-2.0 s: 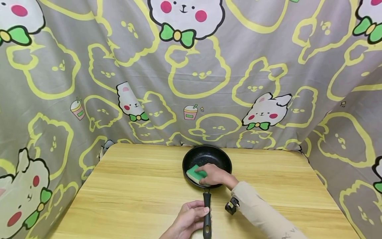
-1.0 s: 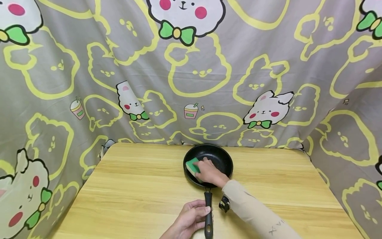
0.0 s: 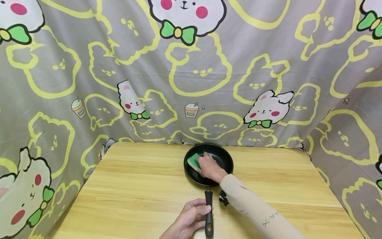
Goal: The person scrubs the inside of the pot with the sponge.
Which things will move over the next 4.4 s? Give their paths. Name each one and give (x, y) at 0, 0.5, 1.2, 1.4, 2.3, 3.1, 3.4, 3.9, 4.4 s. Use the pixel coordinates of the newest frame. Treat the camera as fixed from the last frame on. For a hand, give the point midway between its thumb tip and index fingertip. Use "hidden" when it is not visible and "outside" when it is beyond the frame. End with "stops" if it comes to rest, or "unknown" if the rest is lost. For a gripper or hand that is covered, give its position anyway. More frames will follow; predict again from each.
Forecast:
green and yellow sponge: (196, 163) (198, 161) (202, 159) (203, 159) (212, 160) (213, 165) (214, 168) (215, 174) (212, 177)
right hand: (196, 167) (197, 165) (202, 163) (204, 163) (213, 164) (214, 168) (215, 171) (216, 176) (213, 179)

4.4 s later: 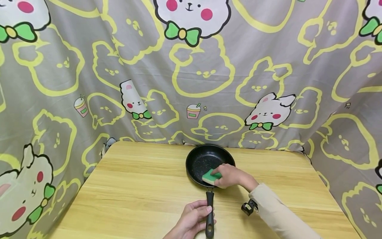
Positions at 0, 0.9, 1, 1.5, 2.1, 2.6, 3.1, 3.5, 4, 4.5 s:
green and yellow sponge: (213, 178) (206, 180) (205, 180) (201, 178) (196, 174) (194, 170) (194, 165) (193, 163) (194, 160) (196, 155)
right hand: (214, 180) (207, 181) (206, 180) (200, 179) (193, 173) (191, 168) (191, 164) (191, 163) (192, 160) (195, 157)

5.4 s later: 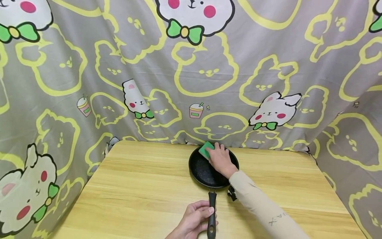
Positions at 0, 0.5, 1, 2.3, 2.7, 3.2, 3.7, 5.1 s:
green and yellow sponge: (208, 151) (213, 152) (215, 155) (217, 160) (217, 161) (217, 161) (217, 163) (215, 170)
right hand: (207, 154) (213, 156) (216, 160) (219, 163) (219, 164) (219, 165) (218, 166) (216, 174)

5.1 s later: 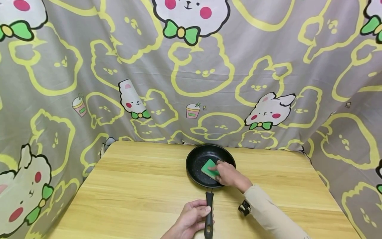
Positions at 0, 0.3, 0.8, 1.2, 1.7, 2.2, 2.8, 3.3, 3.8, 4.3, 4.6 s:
green and yellow sponge: (211, 169) (210, 171) (207, 174) (206, 176) (202, 175) (197, 171) (197, 166) (199, 162) (201, 160) (208, 159) (212, 160)
right hand: (213, 174) (213, 176) (209, 178) (207, 179) (202, 179) (196, 173) (196, 168) (199, 164) (201, 162) (208, 161) (211, 162)

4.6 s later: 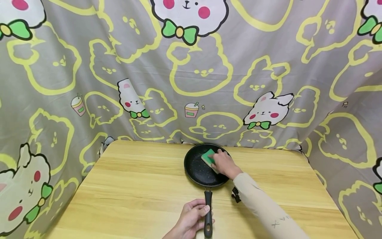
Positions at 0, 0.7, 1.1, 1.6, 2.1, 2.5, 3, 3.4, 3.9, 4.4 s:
green and yellow sponge: (211, 159) (214, 165) (215, 168) (214, 171) (214, 175) (217, 177) (227, 178) (239, 188) (242, 198) (242, 202)
right hand: (210, 161) (214, 167) (214, 169) (213, 173) (213, 176) (217, 177) (226, 178) (238, 185) (241, 194) (240, 197)

